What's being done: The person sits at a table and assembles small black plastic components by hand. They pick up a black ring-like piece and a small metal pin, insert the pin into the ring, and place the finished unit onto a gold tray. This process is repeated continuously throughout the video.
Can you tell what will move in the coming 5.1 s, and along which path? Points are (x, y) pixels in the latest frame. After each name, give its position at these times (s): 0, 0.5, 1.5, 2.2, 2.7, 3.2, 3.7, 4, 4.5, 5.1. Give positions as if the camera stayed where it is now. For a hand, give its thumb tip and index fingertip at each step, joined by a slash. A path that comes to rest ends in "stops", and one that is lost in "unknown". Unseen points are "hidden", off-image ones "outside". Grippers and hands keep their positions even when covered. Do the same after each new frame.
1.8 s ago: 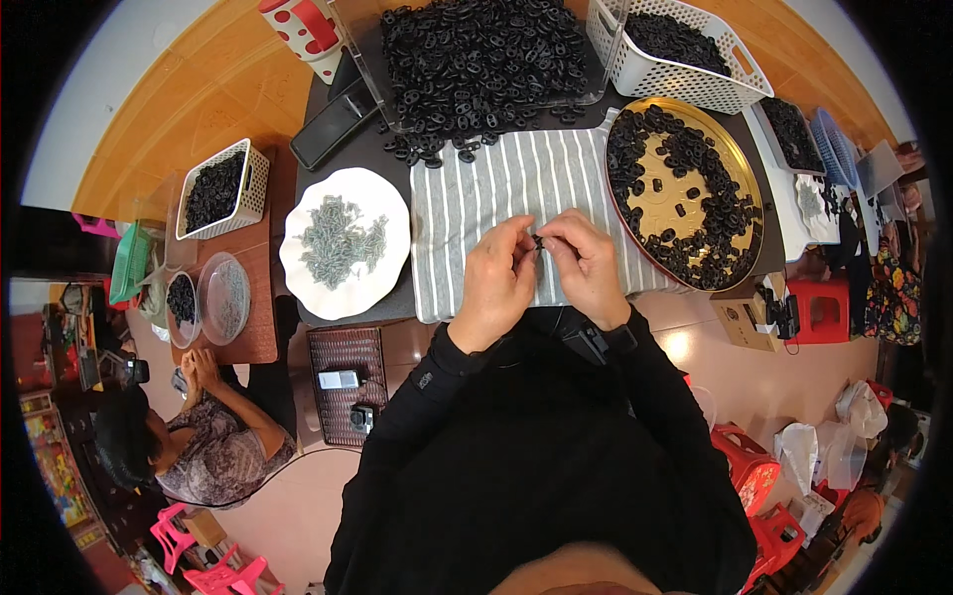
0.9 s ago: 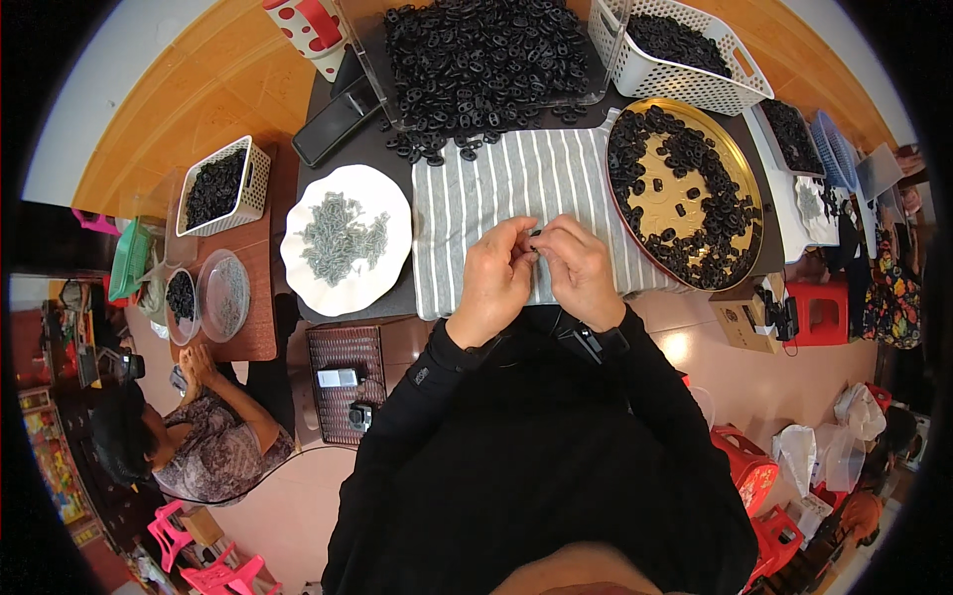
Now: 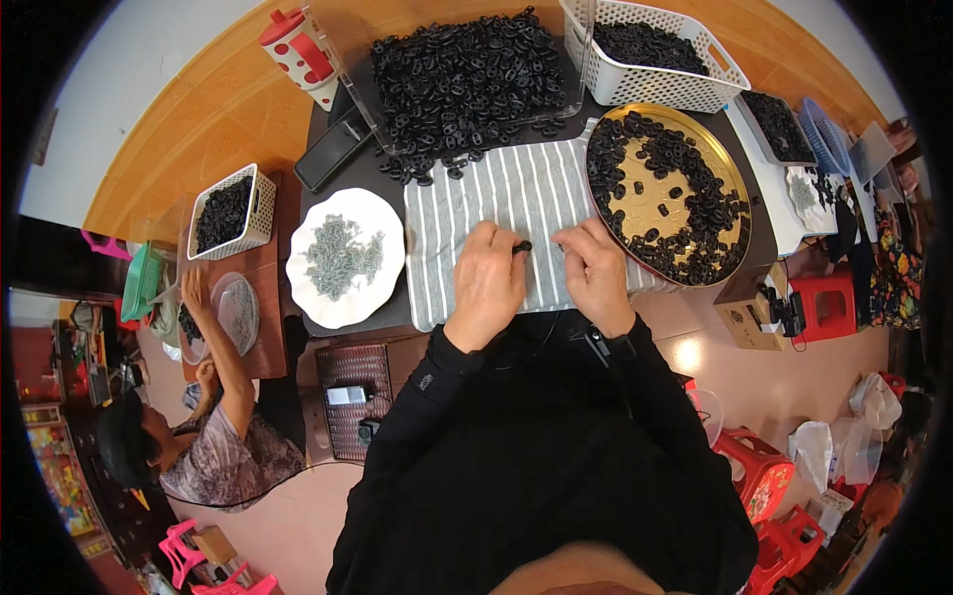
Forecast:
small black plastic insert: (561, 247) (561, 245) (526, 241) (522, 245) (521, 246) hidden hidden hidden hidden hidden
right hand: (574, 251)/(558, 240) (573, 250)/(562, 238) (531, 246)/(530, 243) (529, 249)/(529, 245) (531, 247)/(529, 244) (532, 242)/(530, 240) (529, 244)/(526, 235) (536, 249)/(530, 237) (534, 250)/(530, 231) (537, 255)/(526, 239)

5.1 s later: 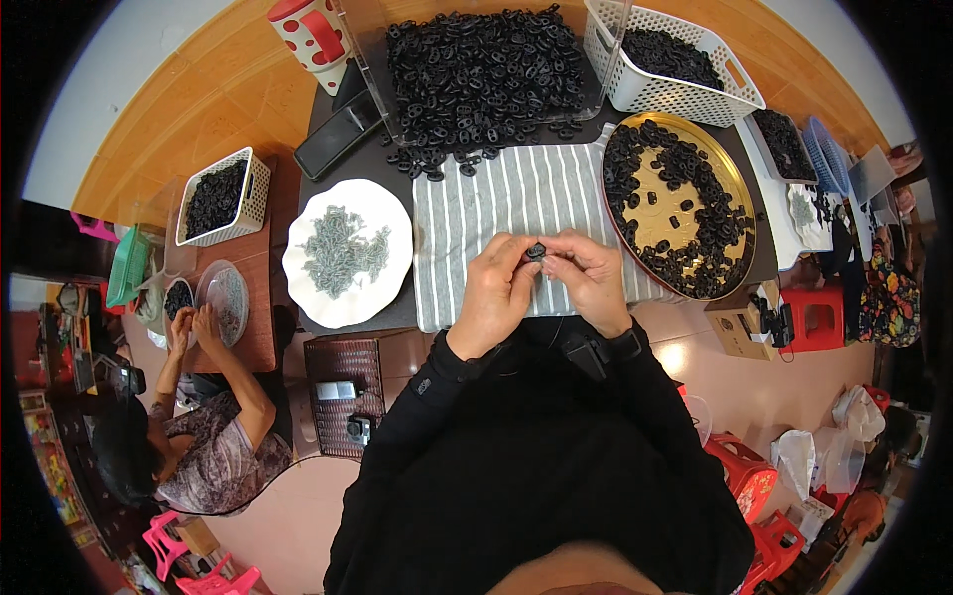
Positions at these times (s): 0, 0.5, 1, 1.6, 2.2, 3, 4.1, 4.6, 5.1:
black oval plastic ring: (536, 251) (535, 254) (538, 258) (538, 259) (543, 258) (539, 270) (580, 248) hidden hidden
left hand: (532, 264)/(538, 241) (532, 265)/(538, 242) (535, 267)/(542, 246) (534, 267)/(542, 248) (525, 276)/(543, 258) (530, 276)/(544, 259) (555, 287)/(548, 249) (548, 281)/(548, 257) (543, 279)/(544, 255)
right hand: (548, 259)/(538, 243) (548, 261)/(539, 243) (550, 261)/(540, 249) (552, 261)/(543, 255) (558, 268)/(553, 266) (559, 270)/(553, 270) (591, 236)/(594, 233) (662, 190)/(659, 178) (640, 208)/(645, 200)

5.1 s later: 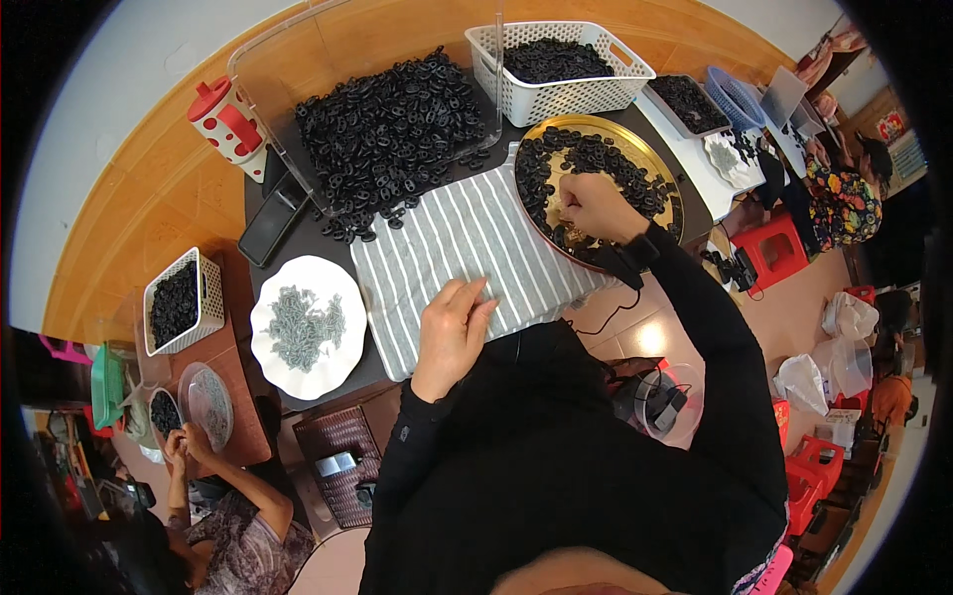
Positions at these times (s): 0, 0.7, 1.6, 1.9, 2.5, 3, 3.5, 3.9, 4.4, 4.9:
small black plastic insert: hidden hidden hidden (578, 214) (503, 271) (501, 274) (506, 274) (509, 272) (499, 273) (488, 274)
left hand: (489, 304)/(484, 282) (464, 289)/(467, 283) (311, 346)/(301, 329) (313, 345)/(310, 330) (298, 338)/(296, 328) (440, 279)/(447, 266) (434, 302)/(438, 284) (438, 297)/(437, 291) (441, 298)/(442, 293) (471, 293)/(468, 288)
right hand: (563, 212)/(565, 203) (549, 240)/(547, 230) (603, 202)/(596, 197) (585, 218)/(578, 209) (516, 273)/(506, 268) (516, 278)/(507, 269) (520, 275)/(517, 272) (527, 277)/(522, 274) (523, 276)/(508, 268) (499, 278)/(490, 267)

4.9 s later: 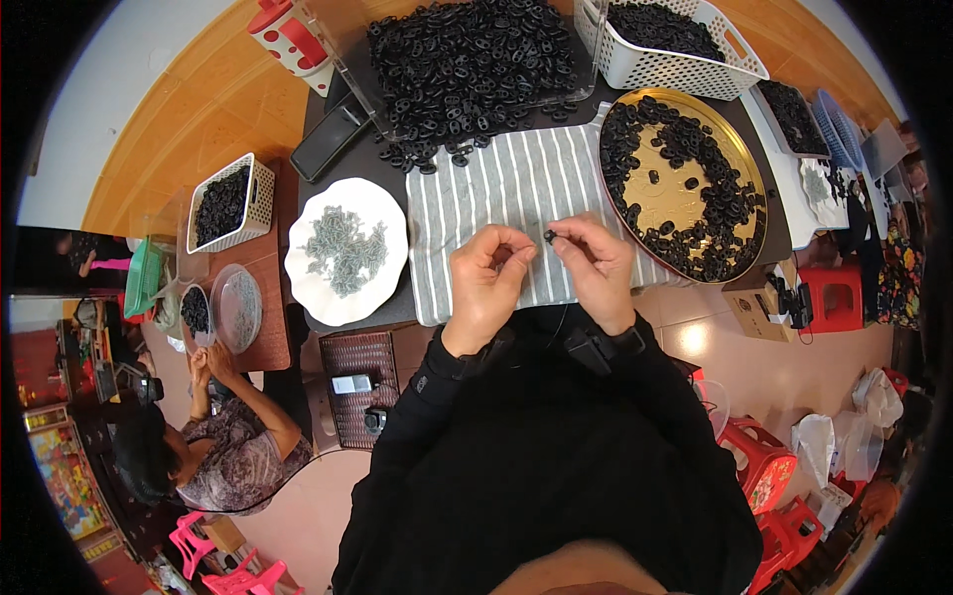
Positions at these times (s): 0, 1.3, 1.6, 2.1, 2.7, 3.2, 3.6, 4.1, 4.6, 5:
black oval plastic ring: (521, 248) (521, 248) (521, 248) (533, 247) (504, 248) (493, 266) (491, 267) (499, 251) (527, 239) (528, 239)
left hand: (526, 250)/(525, 244) (536, 255)/(531, 237) (509, 256)/(505, 239) (522, 256)/(529, 237) (497, 254)/(502, 241) (485, 271)/(477, 254) (495, 270)/(487, 249) (500, 260)/(501, 243) (517, 248)/(522, 226) (520, 249)/(522, 227)

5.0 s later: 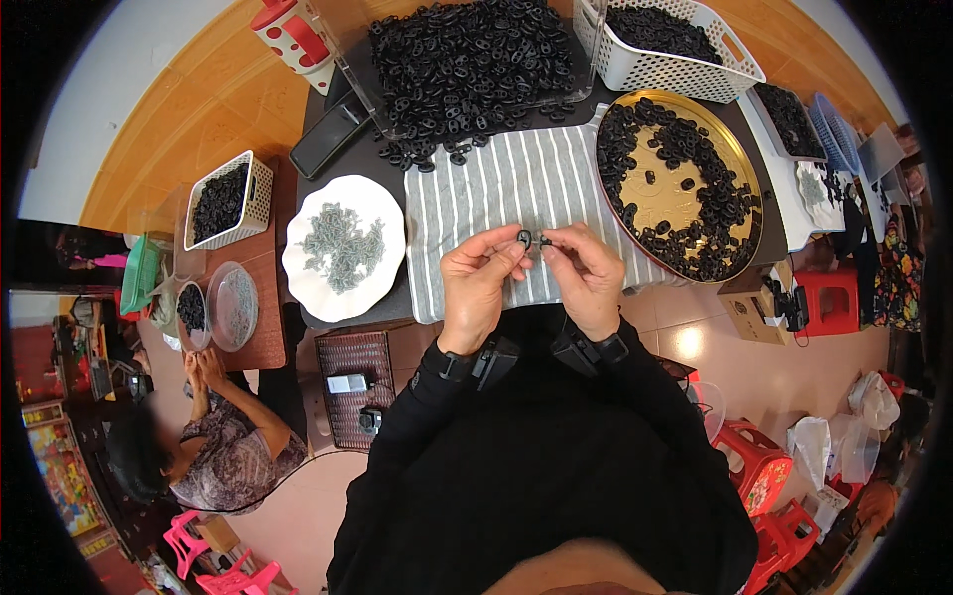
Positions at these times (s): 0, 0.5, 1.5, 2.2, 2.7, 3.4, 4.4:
black oval plastic ring: (524, 238) (530, 241) (532, 245) (537, 252) (537, 256) (536, 253) (538, 263)
left hand: (516, 247)/(519, 226) (523, 250)/(525, 231) (524, 254)/(529, 233) (538, 271)/(541, 238) (537, 270)/(542, 241) (537, 266)/(545, 242) (517, 271)/(534, 258)
right hand: (549, 249)/(548, 234) (544, 250)/(543, 236) (546, 255)/(540, 239) (548, 262)/(541, 242) (543, 265)/(541, 249) (544, 258)/(545, 254) (549, 272)/(547, 272)

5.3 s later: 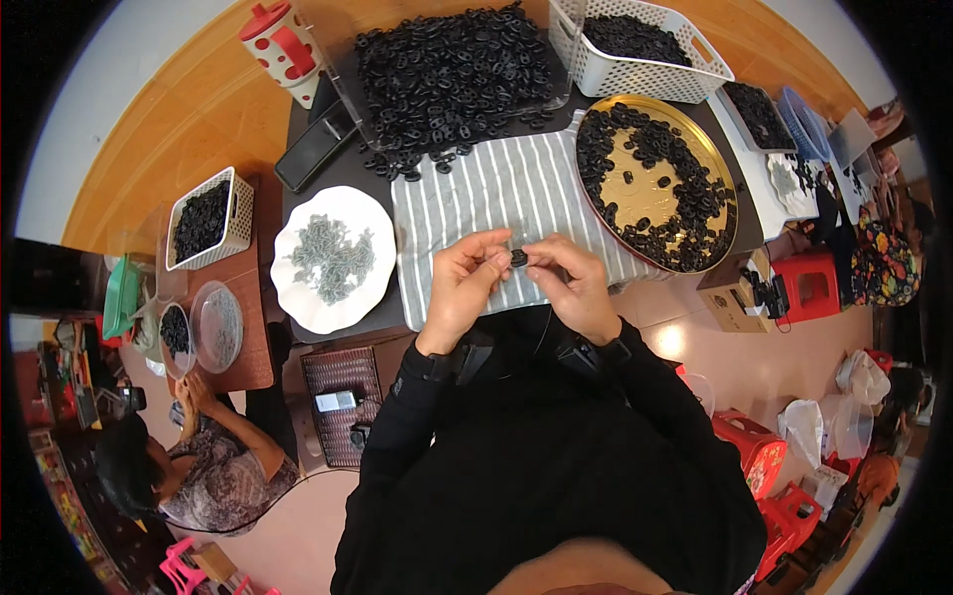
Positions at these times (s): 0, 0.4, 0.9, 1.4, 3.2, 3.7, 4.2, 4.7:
black oval plastic ring: (518, 259) (538, 275) hidden hidden hidden hidden hidden hidden
left hand: (505, 256)/(510, 232) (512, 266)/(518, 238) (517, 269)/(522, 249) (631, 590)/(655, 579) (503, 239)/(502, 216) (508, 244)/(507, 222) (505, 242)/(509, 222) (513, 242)/(519, 229)
right hand: (530, 272)/(524, 250) (539, 288)/(535, 270) (650, 150)/(646, 139) (636, 182)/(638, 171) (520, 236)/(513, 219) (520, 235)/(516, 218) (520, 236)/(516, 218) (525, 234)/(523, 215)

